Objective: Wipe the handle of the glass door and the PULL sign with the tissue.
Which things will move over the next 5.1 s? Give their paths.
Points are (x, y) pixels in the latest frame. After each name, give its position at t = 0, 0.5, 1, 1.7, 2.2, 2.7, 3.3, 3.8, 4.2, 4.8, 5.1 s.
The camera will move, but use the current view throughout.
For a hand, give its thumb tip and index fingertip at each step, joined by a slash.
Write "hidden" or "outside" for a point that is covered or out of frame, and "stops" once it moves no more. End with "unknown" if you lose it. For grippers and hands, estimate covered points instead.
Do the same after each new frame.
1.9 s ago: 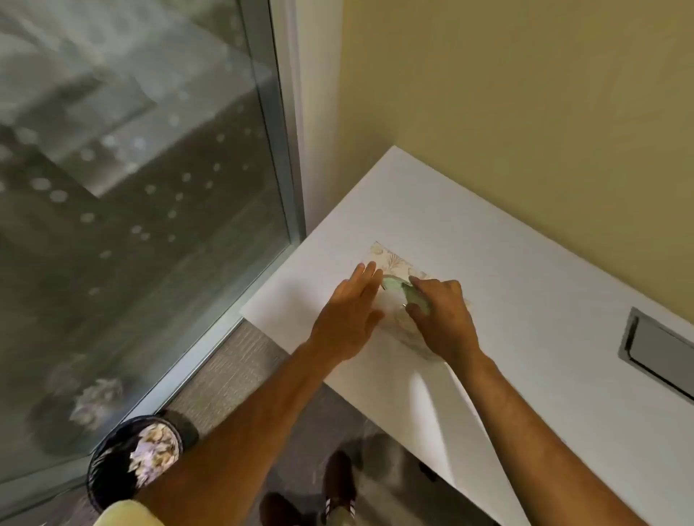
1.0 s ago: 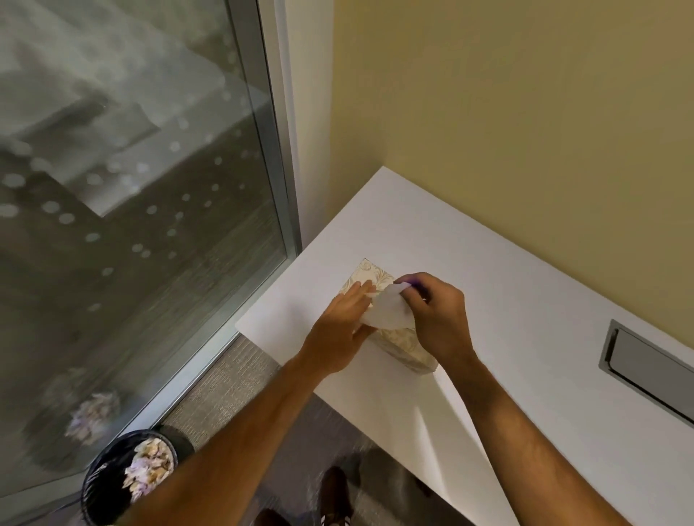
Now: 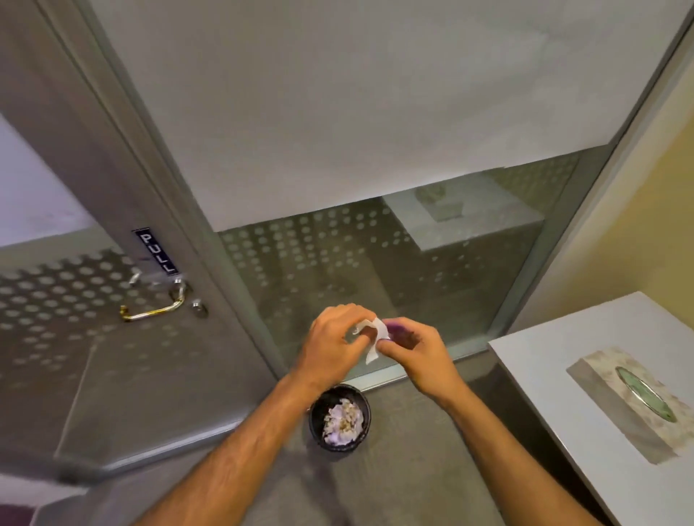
white tissue: (375, 336) (190, 349) (156, 285) (135, 255) (133, 265) (156, 274) (175, 297) (167, 303) (151, 313) (123, 317) (116, 310)
left hand: (368, 331)/(375, 320) (167, 357)/(188, 346) (102, 266)/(119, 238) (102, 247)/(121, 217) (103, 252)/(118, 219) stops
right hand: (377, 348)/(370, 328) (197, 344)/(201, 329) (167, 286)/(165, 272) (133, 259)/(134, 255) (136, 262)/(136, 262) (160, 268)/(163, 263) (182, 298)/(177, 293) (168, 299)/(167, 296) (149, 312)/(153, 304) (122, 336)/(122, 317) (122, 320)/(120, 310)

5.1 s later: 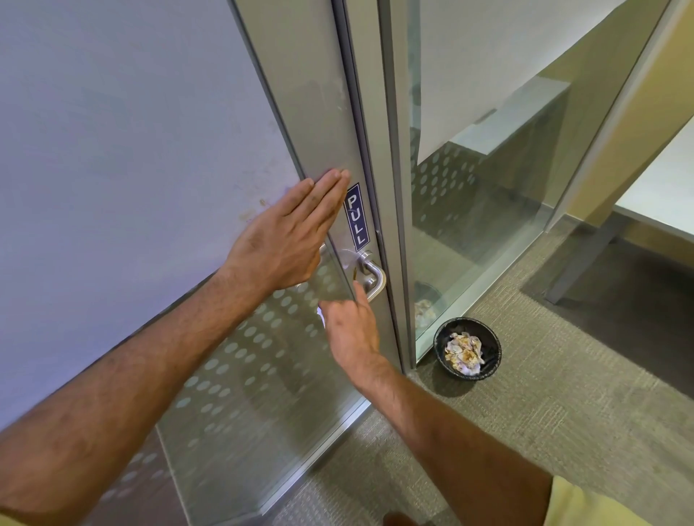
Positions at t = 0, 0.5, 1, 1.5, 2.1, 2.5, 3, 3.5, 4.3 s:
white tissue: (321, 316) (326, 318) (332, 322) (381, 310) (362, 281) (357, 276) (357, 292) (401, 279) (343, 273)
right hand: (339, 322)/(324, 314) (326, 309)/(316, 312) (331, 318)/(326, 325) (377, 312)/(381, 298) (358, 282)/(363, 271) (354, 277)/(360, 273) (351, 296)/(358, 287) (404, 280)/(411, 277) (344, 264)/(348, 261)

